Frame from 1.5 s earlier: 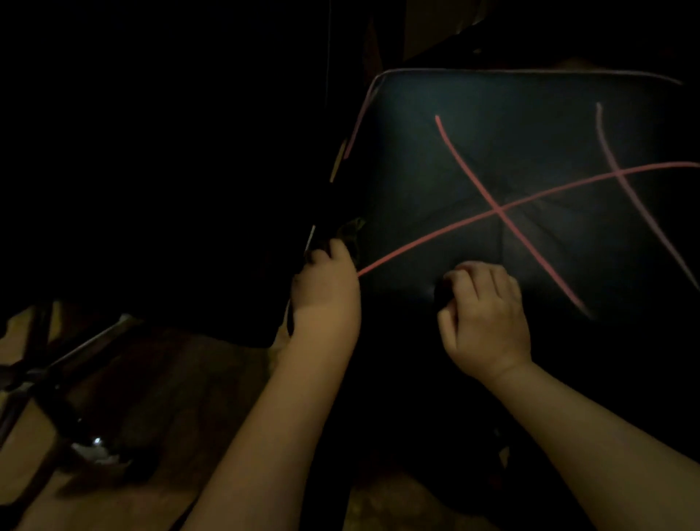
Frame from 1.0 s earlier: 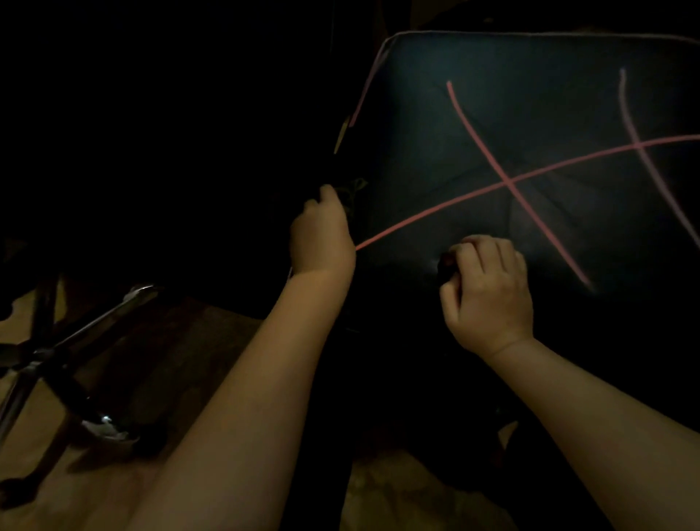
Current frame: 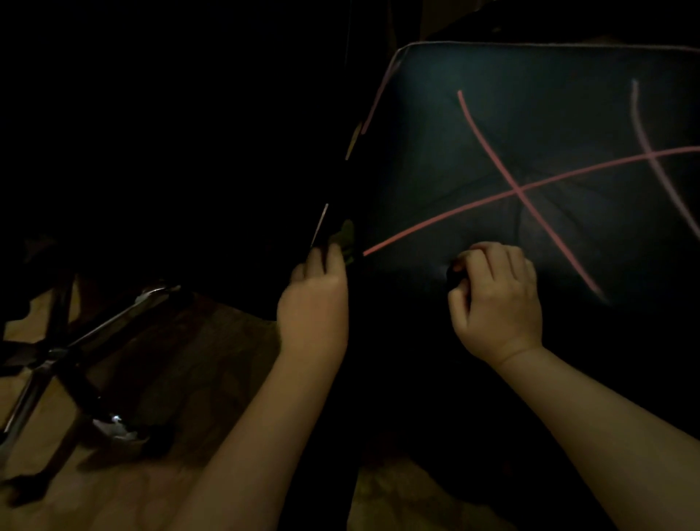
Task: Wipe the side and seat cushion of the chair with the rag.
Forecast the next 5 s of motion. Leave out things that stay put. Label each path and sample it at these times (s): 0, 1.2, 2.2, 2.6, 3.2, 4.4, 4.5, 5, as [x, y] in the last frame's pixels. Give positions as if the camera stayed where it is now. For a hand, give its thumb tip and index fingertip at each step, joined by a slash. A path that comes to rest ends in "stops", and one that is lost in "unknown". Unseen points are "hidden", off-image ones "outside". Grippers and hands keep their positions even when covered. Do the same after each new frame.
dark green rag: [341, 243] [379, 146] [375, 137] [350, 247] [364, 192] [362, 211] [357, 193] [404, 285]
left hand: [329, 289]/[328, 247] [357, 163]/[363, 154] [355, 156]/[355, 149] [341, 267]/[338, 248] [345, 218]/[348, 197] [330, 244]/[348, 215] [328, 221]/[342, 192] [376, 320]/[392, 294]
right hand: [462, 284]/[465, 266] [462, 284]/[465, 264] [471, 286]/[474, 263] [480, 289]/[482, 266] [476, 290]/[477, 265] [445, 277]/[449, 259] [439, 274]/[442, 256] [459, 259]/[442, 254]

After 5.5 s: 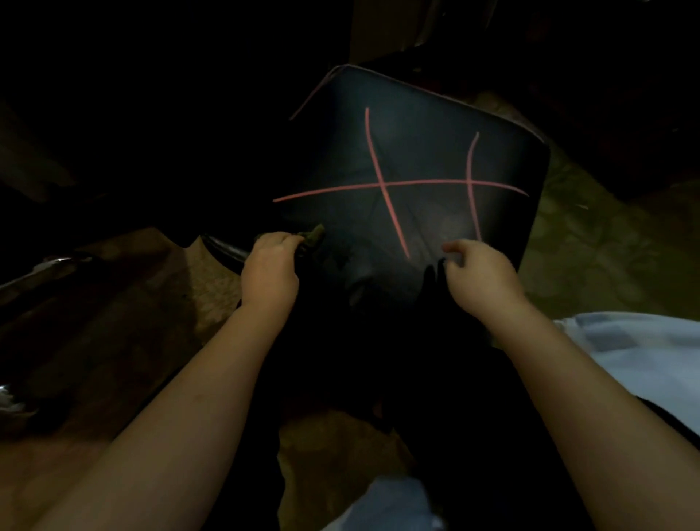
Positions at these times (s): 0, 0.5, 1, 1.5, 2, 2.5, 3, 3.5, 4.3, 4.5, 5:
black swivel chair with red lines: [383, 184] [383, 187] [381, 186] [378, 186] [374, 184] [370, 183] [365, 180] [362, 177] [363, 176] [363, 176] [369, 178]
dark green rag: [305, 239] [374, 273] [324, 240] [390, 288] [299, 238] [367, 291] [266, 240] [382, 292] [397, 294] [391, 284] [422, 286]
left hand: [277, 262]/[295, 239] [356, 292]/[360, 290] [299, 256]/[318, 240] [381, 329]/[389, 318] [277, 264]/[294, 240] [352, 325]/[368, 304] [252, 275]/[266, 244] [368, 321]/[379, 304] [386, 321]/[394, 304] [380, 308]/[391, 292] [413, 302]/[405, 256]
right hand: [453, 258]/[444, 246] [426, 306]/[425, 277] [452, 279]/[446, 249] [421, 307]/[417, 264] [466, 267]/[460, 253] [408, 317]/[425, 271] [471, 260]/[464, 255] [408, 287]/[415, 271] [440, 257]/[433, 256] [461, 250]/[446, 246] [457, 267]/[443, 256]

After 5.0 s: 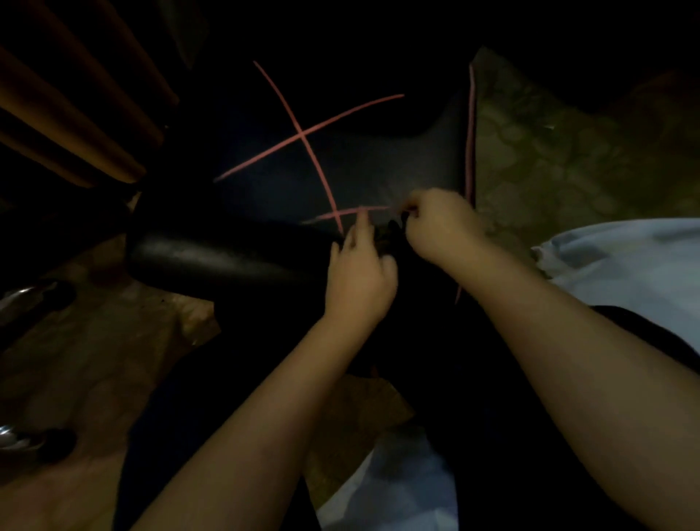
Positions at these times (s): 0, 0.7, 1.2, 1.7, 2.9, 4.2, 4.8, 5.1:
dark green rag: [383, 239] [338, 252] [397, 208] [423, 206] [444, 219] [325, 307] [370, 239] [310, 270]
left hand: [376, 257]/[361, 212] [263, 241]/[254, 214] [238, 235]/[241, 211] [234, 242]/[237, 210] [293, 285]/[304, 245] [233, 294]/[209, 267] [223, 290]/[185, 254] [268, 285]/[256, 247]
right hand: [414, 212]/[399, 203] [357, 280]/[362, 257] [389, 202]/[398, 189] [419, 215]/[420, 187] [444, 237]/[447, 198] [340, 334]/[307, 307] [377, 284]/[353, 242] [331, 307]/[311, 270]

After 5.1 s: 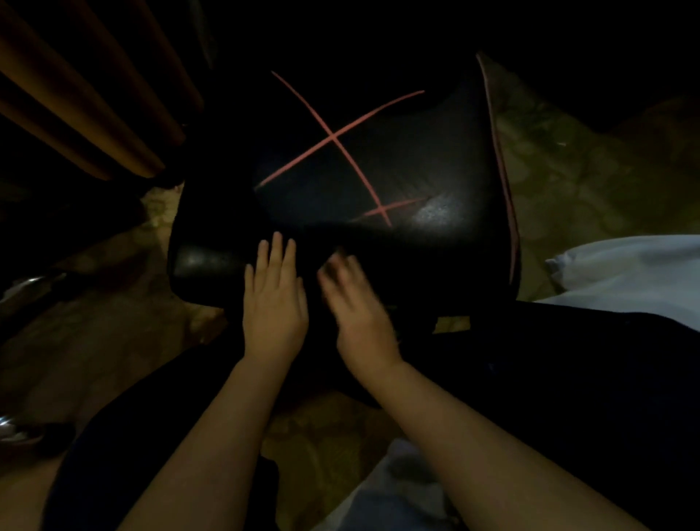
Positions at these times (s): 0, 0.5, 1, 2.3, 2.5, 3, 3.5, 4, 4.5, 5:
black swivel chair with red lines: [334, 137] [330, 132] [327, 130] [319, 131] [321, 133] [325, 133] [327, 132] stops
dark green rag: [337, 268] [431, 223] [353, 313] [333, 277] [312, 317] [335, 367] [361, 319] [375, 303] [355, 322] [349, 328]
left hand: [294, 282]/[283, 243] [274, 258]/[239, 218] [269, 280]/[276, 252] [258, 251]/[245, 218] [287, 269]/[251, 228] [322, 294]/[252, 231] [315, 292]/[249, 226] [315, 291]/[249, 225] [313, 291]/[248, 225] [312, 287]/[260, 218]
right hand: [357, 306]/[337, 269] [444, 251]/[434, 209] [347, 353]/[328, 352] [351, 297]/[319, 290] [315, 341]/[304, 329] [336, 384]/[322, 371] [372, 347]/[348, 322] [384, 331]/[362, 302] [373, 344]/[348, 319] [367, 352]/[340, 332]

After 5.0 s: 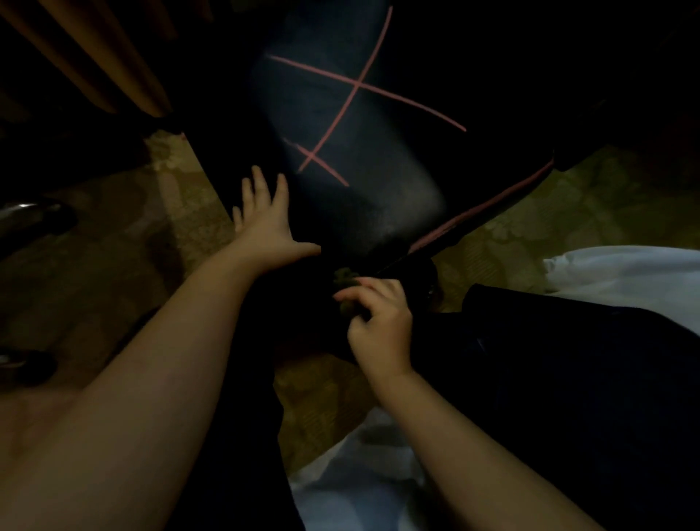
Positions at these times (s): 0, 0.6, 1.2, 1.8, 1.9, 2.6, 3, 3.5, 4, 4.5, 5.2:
dark green rag: [350, 290] [405, 255] [363, 276] [358, 255] [419, 219] [348, 215] [371, 239] [378, 248] [360, 254] [381, 240] [330, 256]
left hand: [318, 247]/[275, 169] [343, 217]/[294, 172] [342, 213]/[291, 174] [330, 212]/[289, 174] [330, 211]/[291, 172] [317, 192]/[291, 156] [332, 197]/[300, 164] [321, 192]/[292, 158] [346, 189]/[330, 159] [345, 191]/[328, 160] [264, 217]/[225, 189]
right hand: [365, 316]/[341, 293] [404, 282]/[392, 249] [377, 297]/[358, 272] [365, 272]/[354, 249] [412, 244]/[407, 222] [364, 245]/[350, 214] [386, 257]/[369, 232] [390, 273]/[376, 252] [373, 279]/[355, 262] [387, 264]/[374, 246] [344, 286]/[326, 266]

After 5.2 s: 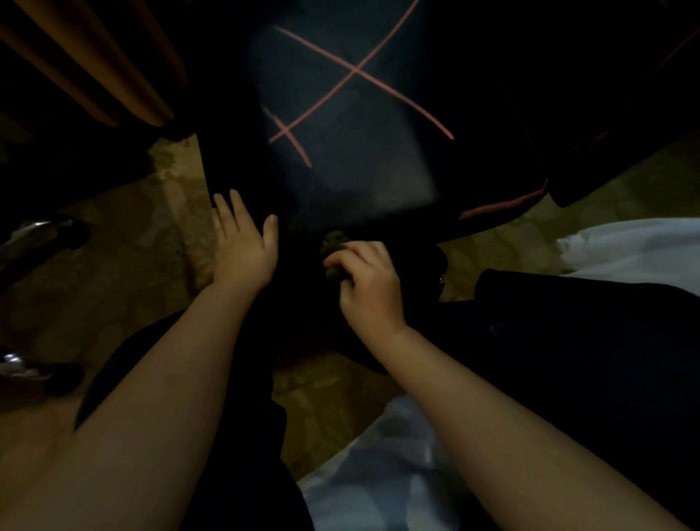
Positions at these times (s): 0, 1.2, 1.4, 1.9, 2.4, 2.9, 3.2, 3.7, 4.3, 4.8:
dark green rag: [337, 252] [345, 269] [413, 231] [396, 258] [423, 247] [415, 238] [359, 278] [360, 267] [331, 269] [335, 283]
left hand: [268, 217]/[228, 193] [309, 261]/[272, 213] [291, 258]/[283, 218] [292, 261]/[285, 217] [296, 265]/[278, 215] [292, 265]/[276, 214] [291, 263]/[276, 212] [287, 262]/[272, 211] [309, 236]/[265, 210] [298, 221]/[270, 222]
right hand: [353, 281]/[333, 262] [360, 300]/[337, 287] [417, 264]/[400, 243] [396, 280]/[379, 262] [422, 281]/[413, 255] [416, 268]/[402, 246] [378, 304]/[360, 289] [375, 287]/[355, 269] [354, 293]/[327, 280] [353, 311]/[333, 290]

